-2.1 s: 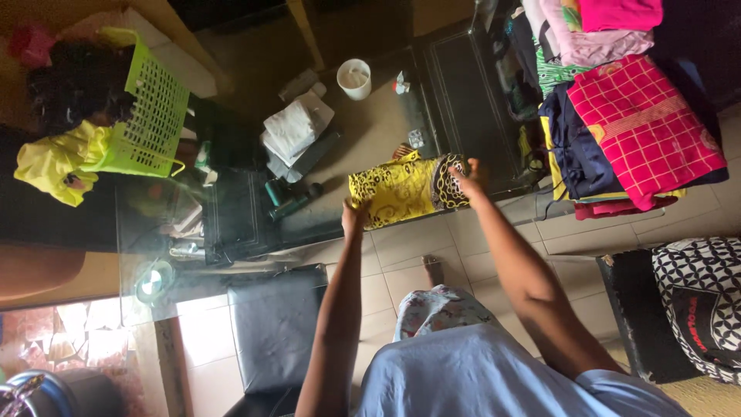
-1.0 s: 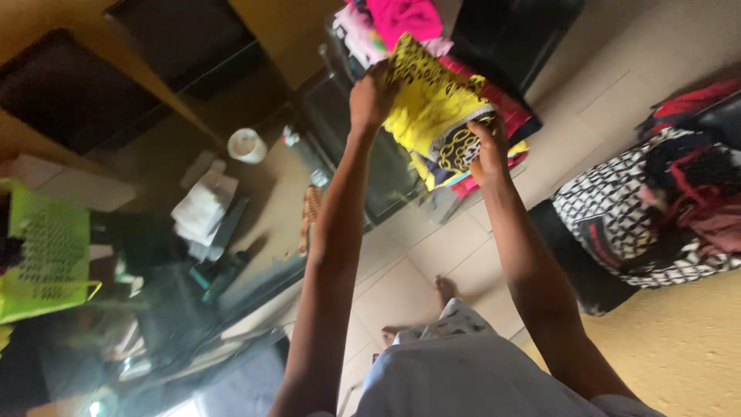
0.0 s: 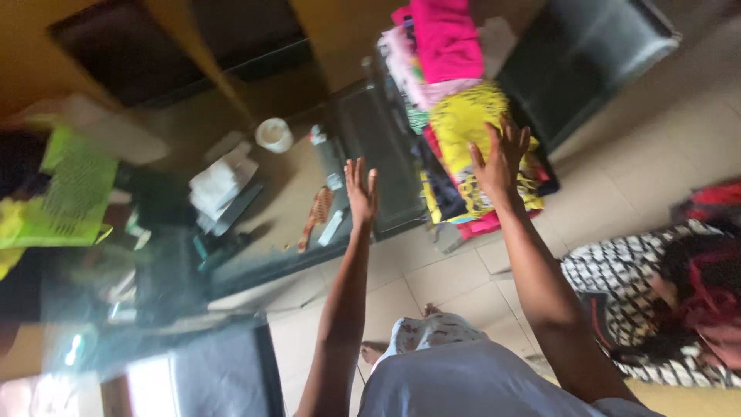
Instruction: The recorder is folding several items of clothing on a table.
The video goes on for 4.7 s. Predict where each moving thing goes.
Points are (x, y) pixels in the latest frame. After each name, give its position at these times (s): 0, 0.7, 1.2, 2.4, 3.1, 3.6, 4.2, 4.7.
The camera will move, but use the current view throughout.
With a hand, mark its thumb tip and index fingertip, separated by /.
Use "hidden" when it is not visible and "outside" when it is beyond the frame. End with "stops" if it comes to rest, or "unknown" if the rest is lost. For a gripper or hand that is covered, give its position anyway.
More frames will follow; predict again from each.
navy patterned trousers: outside outside outside outside outside (102, 208) (83, 212) outside
left hand: (375, 170)/(359, 157) (224, 292)/(214, 280) (175, 297)/(175, 287) (112, 268)/(125, 261) (118, 218)/(134, 208) (154, 202)/(161, 204) (130, 212)/(142, 216) outside
right hand: (468, 144)/(486, 123) (271, 248)/(272, 228) (203, 254)/(204, 240) (82, 186)/(72, 180) (98, 169)/(104, 165) (289, 271)/(297, 265) (176, 201)/(179, 200) (163, 203)/(157, 195)

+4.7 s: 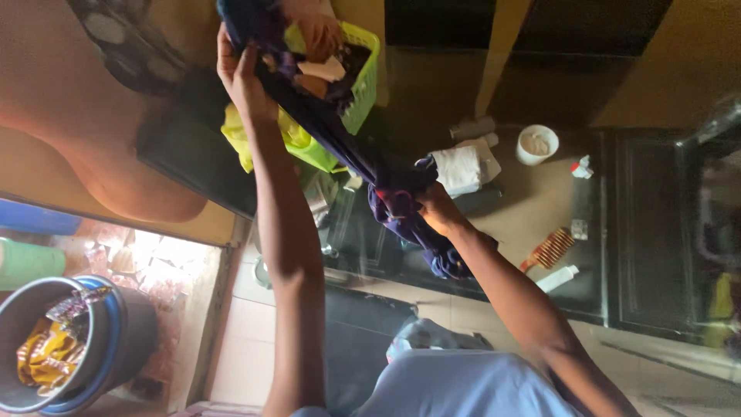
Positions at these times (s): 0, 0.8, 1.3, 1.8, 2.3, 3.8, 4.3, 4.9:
navy patterned trousers: (376, 174) (477, 241) (483, 313) (485, 349) (496, 347) outside outside (605, 392)
left hand: (253, 39)/(239, 16) (443, 262)/(428, 242) (479, 380)/(486, 365) (450, 273)/(450, 265) (458, 300)/(447, 304) (502, 366)/(501, 348) (484, 348)/(486, 335) (490, 300)/(489, 281)
right hand: (415, 189)/(410, 175) (535, 223)/(548, 219) (513, 244)/(533, 243) (496, 321)/(491, 299) (538, 341)/(546, 320) (663, 383)/(661, 379) (653, 363)/(666, 365) (680, 297)/(667, 285)

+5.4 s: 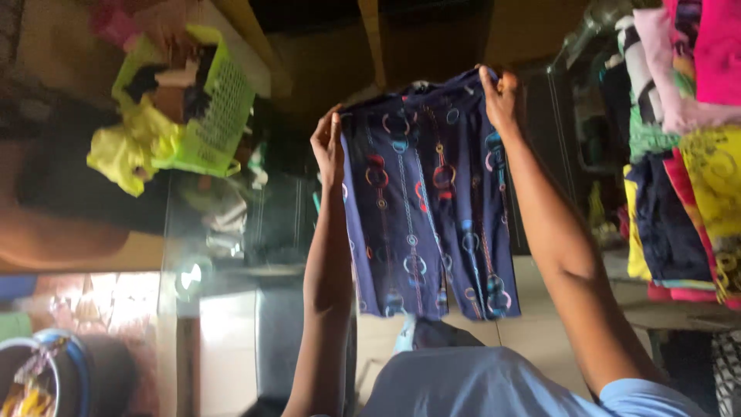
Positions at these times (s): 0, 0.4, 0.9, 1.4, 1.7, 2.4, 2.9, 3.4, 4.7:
navy patterned trousers: (426, 203) (426, 202) (433, 204) (430, 196) (432, 201) (452, 215) (455, 229) (457, 232) (446, 233)
left hand: (335, 117)/(338, 108) (353, 97)/(356, 106) (364, 113)/(356, 108) (365, 208)/(349, 205) (377, 242)/(367, 240) (473, 245)/(464, 228) (442, 318)/(431, 301) (515, 357)/(508, 351) (439, 281)/(436, 284)
right hand: (484, 69)/(495, 85) (456, 79)/(463, 91) (450, 85)/(467, 67) (355, 154)/(357, 135) (355, 152)/(361, 140) (456, 170)/(459, 168) (465, 264)/(468, 244) (467, 255)/(474, 235) (469, 270)/(476, 258)

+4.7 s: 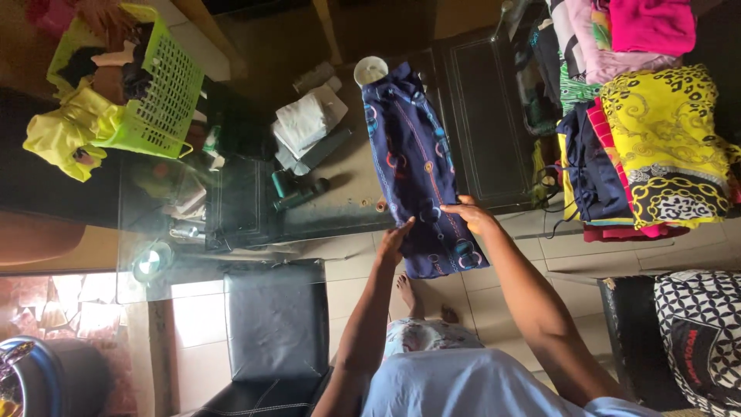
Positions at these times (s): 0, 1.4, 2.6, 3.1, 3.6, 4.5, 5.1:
navy patterned trousers: (417, 174) outside (387, 129) (376, 122) (381, 137) (388, 151) (375, 122)
left hand: (413, 217)/(412, 222) (311, 8)/(309, 1) (367, 170)/(361, 182) (345, 119)/(323, 115) (370, 189)/(358, 191) (371, 156)/(364, 164) (357, 153)/(354, 151)
right hand: (441, 207)/(448, 198) outside (427, 147)/(433, 132) (398, 94)/(402, 73) (412, 169)/(431, 139) (403, 149)/(423, 140) (412, 144)/(427, 95)

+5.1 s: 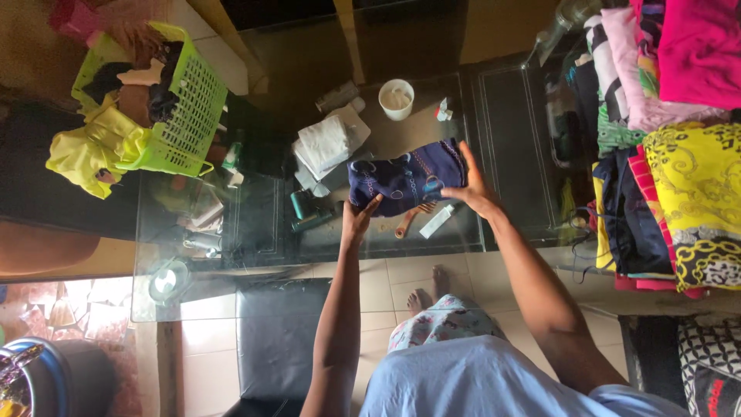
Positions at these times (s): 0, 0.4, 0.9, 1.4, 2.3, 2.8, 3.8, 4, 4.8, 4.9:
navy patterned trousers: (408, 177) (438, 219) (550, 212) (684, 190) (727, 193) stops
lime green laundry basket with clothes: (156, 102) (156, 102) (156, 102) (156, 102) (156, 102) (156, 102) (176, 88) (177, 93) (200, 149) (177, 145)
left hand: (381, 196)/(377, 191) (417, 212)/(389, 180) (510, 173)/(504, 163) (725, 119)/(718, 92) (520, 153)/(509, 130) (352, 222)/(344, 206) (210, 139)/(186, 127) (207, 150)/(198, 142) (217, 211)/(198, 202) (218, 208)/(199, 198)
right hand: (442, 192)/(460, 142) (472, 214)/(477, 196) (608, 224)/(616, 214) (707, 223)/(737, 216) (642, 169)/(657, 152) (434, 186)/(435, 167) (330, 197)/(330, 166) (329, 202)/(331, 169) (232, 116)/(229, 110) (238, 121)/(239, 115)

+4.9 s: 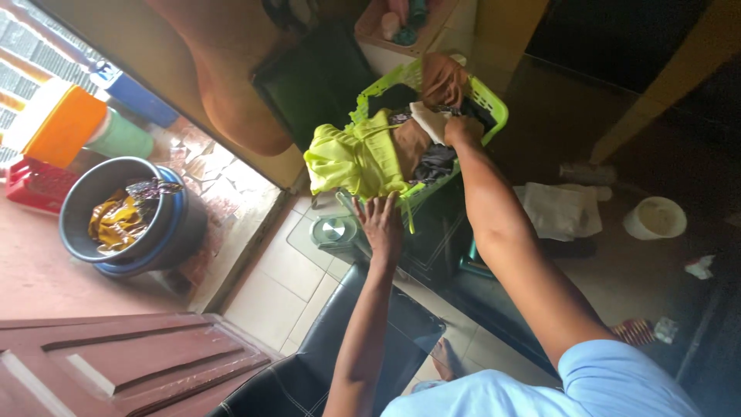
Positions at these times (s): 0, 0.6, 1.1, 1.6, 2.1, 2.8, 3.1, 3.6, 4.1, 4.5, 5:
dark purple floral garment: (446, 114) (465, 95) (533, 162) (496, 151) (677, 143) (552, 293) (545, 316) (546, 333) (556, 337) stops
left hand: (398, 208)/(393, 190) (448, 186)/(436, 157) (394, 159)/(385, 137) (433, 186)/(424, 154) (430, 184)/(417, 154) (530, 258)/(513, 225) (557, 332)/(559, 325) (481, 341)/(480, 336) (491, 356)/(496, 340) (524, 400)/(531, 392) (529, 351)/(519, 347)
right hand: (450, 131)/(453, 126) (601, 29)/(600, 30) (730, 158)/(724, 167) (491, 138)/(480, 125) outside (547, 394)/(540, 380) (560, 377)/(563, 379) (606, 378)/(610, 373) (598, 405)/(601, 400) (536, 383)/(537, 386) (530, 412)/(532, 414)

